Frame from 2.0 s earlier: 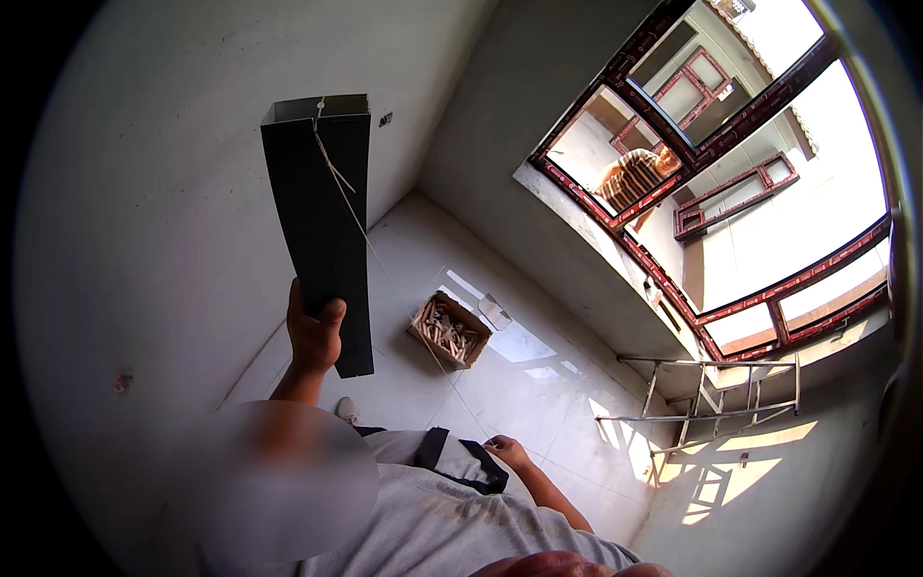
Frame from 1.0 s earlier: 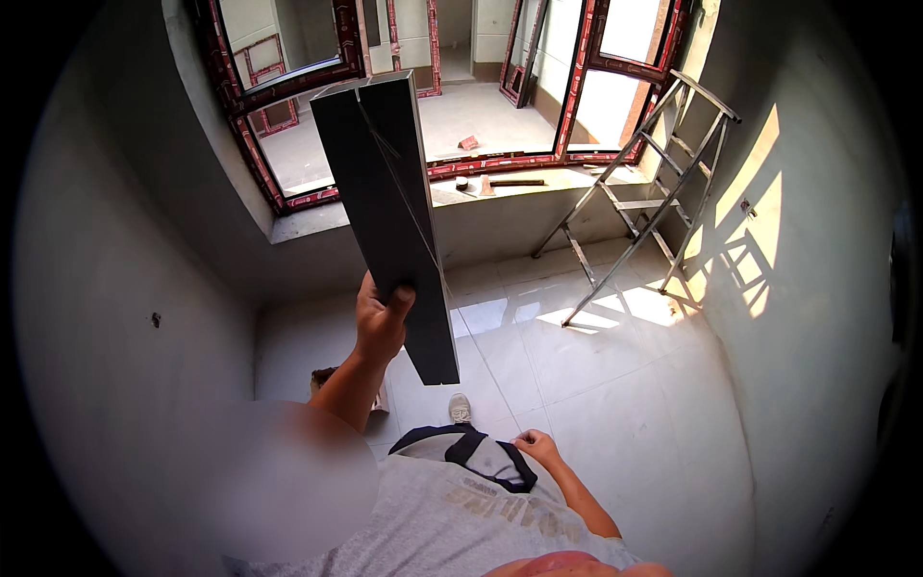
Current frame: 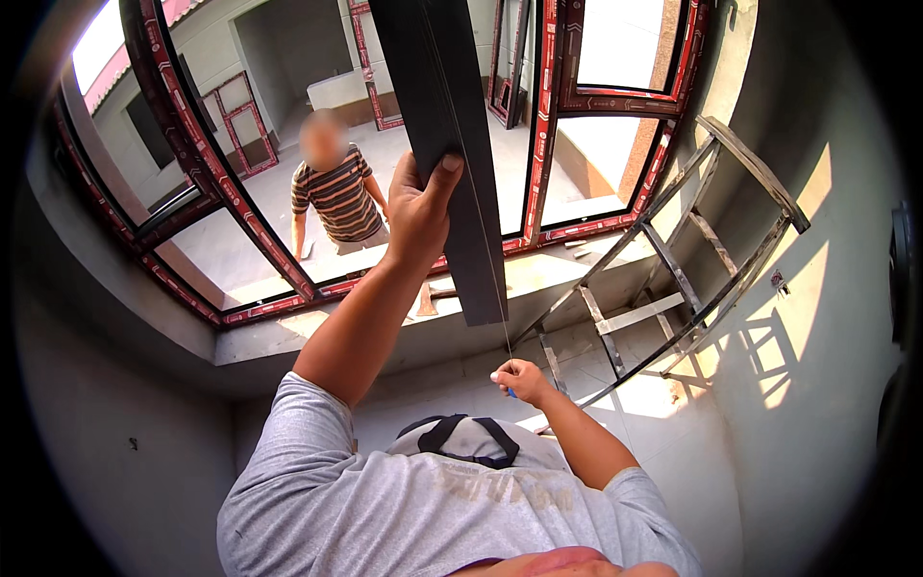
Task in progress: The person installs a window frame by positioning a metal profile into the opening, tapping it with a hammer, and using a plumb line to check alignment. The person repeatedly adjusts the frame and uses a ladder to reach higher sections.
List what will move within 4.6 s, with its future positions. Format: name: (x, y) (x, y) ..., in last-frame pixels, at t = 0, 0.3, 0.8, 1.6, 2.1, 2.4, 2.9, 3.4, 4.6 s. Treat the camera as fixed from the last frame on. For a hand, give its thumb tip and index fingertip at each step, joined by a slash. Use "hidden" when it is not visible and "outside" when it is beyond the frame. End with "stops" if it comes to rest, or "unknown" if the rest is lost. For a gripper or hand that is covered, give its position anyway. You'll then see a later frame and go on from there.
dark metal profile with string: (451, 130) (477, 72) (518, 33) (517, 27) (521, 31) (522, 32) (525, 39) stops
blue plumb bob: (512, 391) (509, 307) (515, 204) (512, 160) (513, 167) (514, 156) (516, 172) (518, 185) (518, 184)
left hand: (449, 157)/(450, 152) (474, 72)/(477, 77) (518, 28)/(509, 37) (510, 5)/(521, 13) (513, 8)/(524, 18) (500, 5)/(514, 21) outside/(526, 6) stops
right hand: (492, 377)/(497, 379) (493, 288)/(494, 293) (505, 173)/(500, 185) (512, 123)/(509, 135) (516, 126)/(514, 138) (517, 126)/(513, 138) (509, 172)/(514, 168) (508, 187)/(520, 179) (511, 193)/(525, 183)

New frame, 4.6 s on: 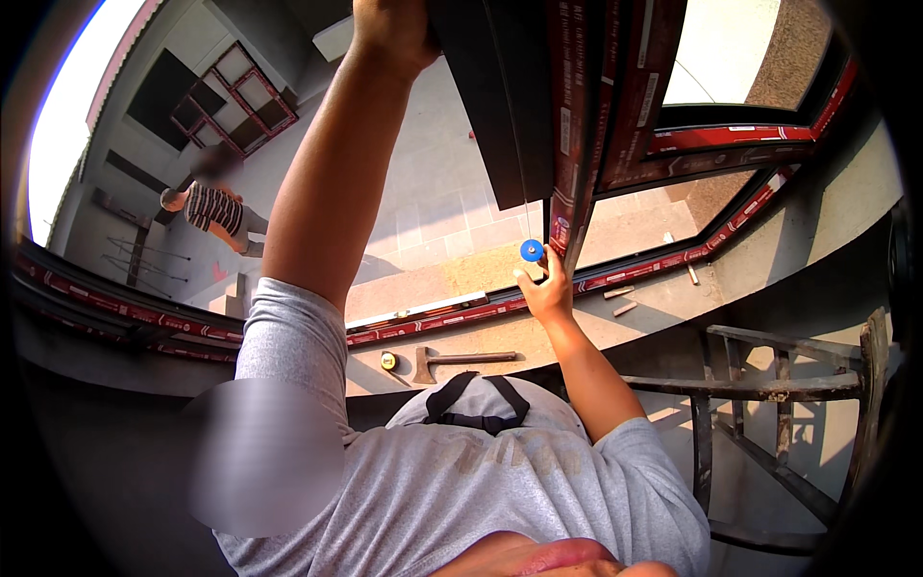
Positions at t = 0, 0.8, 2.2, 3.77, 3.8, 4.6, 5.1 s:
right hand: (519, 271)/(545, 246) (537, 245)/(549, 207) (549, 197)/(589, 194) stops

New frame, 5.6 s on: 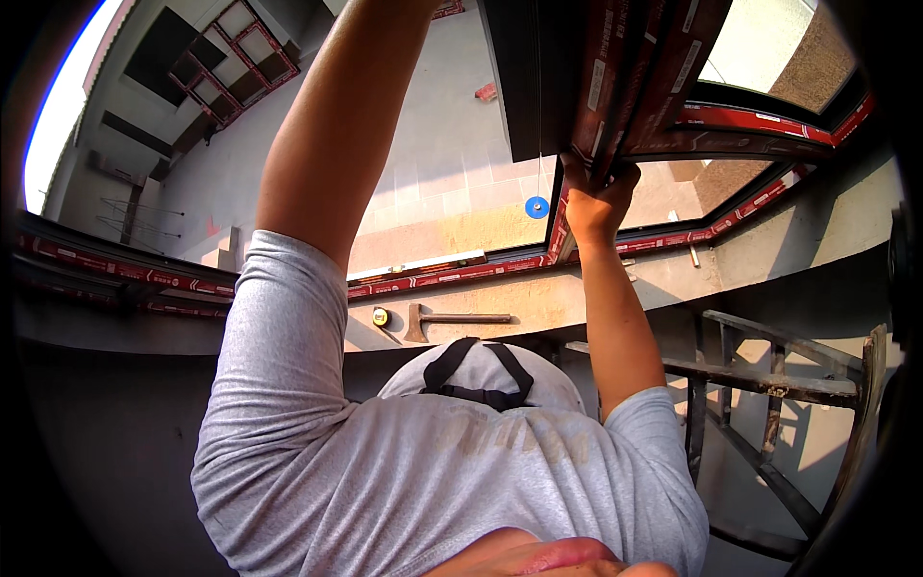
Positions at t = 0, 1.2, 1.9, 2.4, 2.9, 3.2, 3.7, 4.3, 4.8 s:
dark metal profile with string: (531, 29) (556, 227) (526, 224) (529, 213) (513, 239) stops
blue plumb bob: (537, 208) hidden (527, 319) stops
hatchet with wooden handle: (448, 319) (448, 319) (448, 319) (448, 319) (428, 307) (415, 312) (363, 354) (386, 450) (394, 509)
metal stepladder: (757, 411) (757, 411) (757, 411) (757, 411) (757, 411) (757, 411) (757, 411) (701, 417) (681, 401)
left hand: outside (532, 271)/(530, 242) (508, 256)/(503, 228) (509, 248)/(499, 203) (440, 341)/(437, 321) (411, 406)/(412, 395) (417, 395)/(424, 385) (405, 439)/(400, 451) (403, 518)/(399, 522)
right hand: (565, 156)/(605, 160) (519, 277)/(530, 260) (513, 267)/(524, 245) (551, 297)/(566, 276) (495, 329)/(493, 320) (491, 323)/(493, 315) (457, 398)/(467, 396) (591, 430)/(608, 420) (606, 409)/(623, 401)

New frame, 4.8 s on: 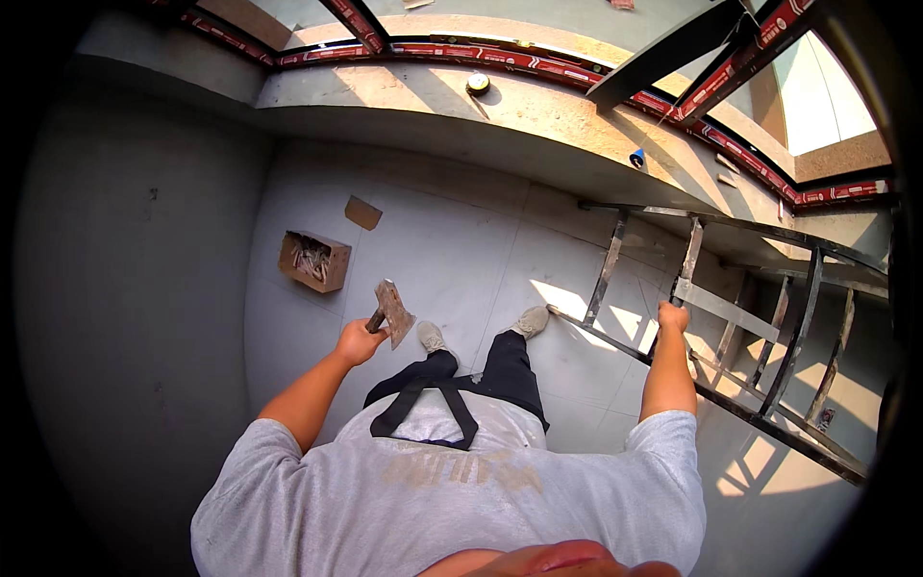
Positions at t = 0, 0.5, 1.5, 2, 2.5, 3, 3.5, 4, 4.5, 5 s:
hatchet with wooden handle: (387, 312) (280, 378) (201, 327) (179, 269) (176, 228) (180, 186) (116, 108) (92, 68) hidden hidden
metal stepladder: (743, 317) (616, 269) (341, 175) (245, 182) (185, 173) (143, 181) (134, 158) stops
left hand: (387, 337)/(377, 343) (295, 397)/(293, 408) (214, 344)/(214, 355) (190, 282)/(190, 290) (186, 237)/(189, 241) (189, 196)/(188, 201) (127, 119)/(129, 122) (103, 80)/(115, 78) (90, 62)/(99, 59) unknown
right hand: (659, 297)/(673, 301) (535, 266)/(539, 269) (322, 201)/(330, 204) (243, 175)/(256, 176) (75, 150)/(63, 130) (85, 200)/(82, 174) (94, 212)/(86, 190) (97, 212)/(92, 201) (106, 222)/(108, 220) (79, 133)/(98, 109)

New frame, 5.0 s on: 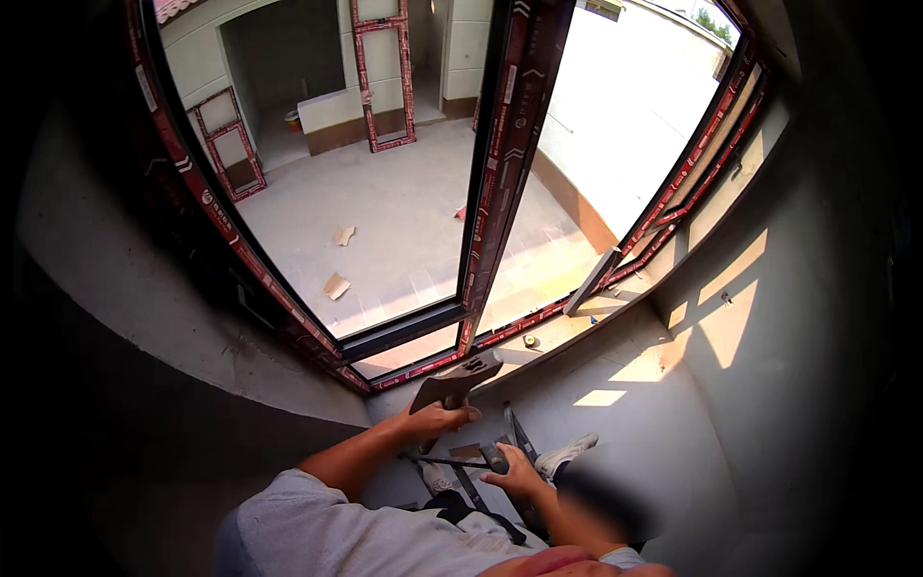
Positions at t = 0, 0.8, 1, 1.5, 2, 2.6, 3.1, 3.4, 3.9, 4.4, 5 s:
hatchet with wooden handle: (453, 389) (101, 177) hidden hidden hidden hidden hidden hidden hidden hidden hidden
left hand: (478, 414)/(465, 417) (139, 212)/(123, 217) (71, 144)/(76, 170) unknown
right hand: (486, 480)/(502, 448) (130, 294)/(150, 303) (67, 209)/(83, 218) unknown

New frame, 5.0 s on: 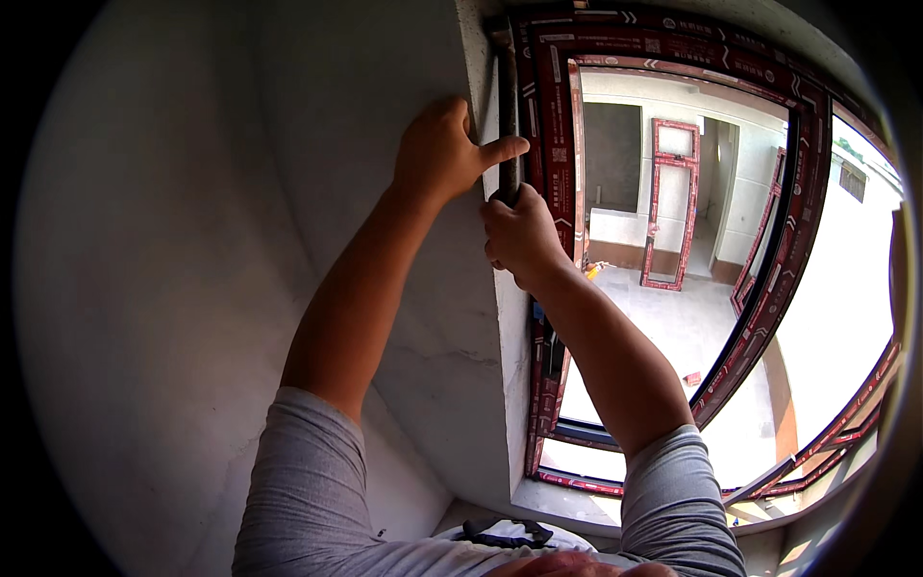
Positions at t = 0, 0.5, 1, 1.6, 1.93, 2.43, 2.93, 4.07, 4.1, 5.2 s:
hatchet with wooden handle: (508, 104) (510, 106) (533, 220) (574, 451) (599, 477) (593, 501) (553, 521) (528, 516) (531, 514) outside
metal stepladder: hidden hidden hidden hidden hidden (589, 562) (589, 562) (589, 562) (589, 562) outside
left hand: (528, 152)/(457, 138) (523, 143)/(454, 140) (496, 166)/(471, 173) (599, 475)/(577, 479) (599, 499)/(593, 497) (583, 520)/(581, 517) (547, 536)/(539, 534) (525, 527)/(517, 521) (527, 527)/(519, 521) outside
right hand: (487, 205)/(497, 209) (494, 206)/(502, 212) (514, 363)/(524, 358) (563, 518)/(571, 507) (607, 545)/(612, 538) (624, 559)/(629, 555) outside outside outside outside

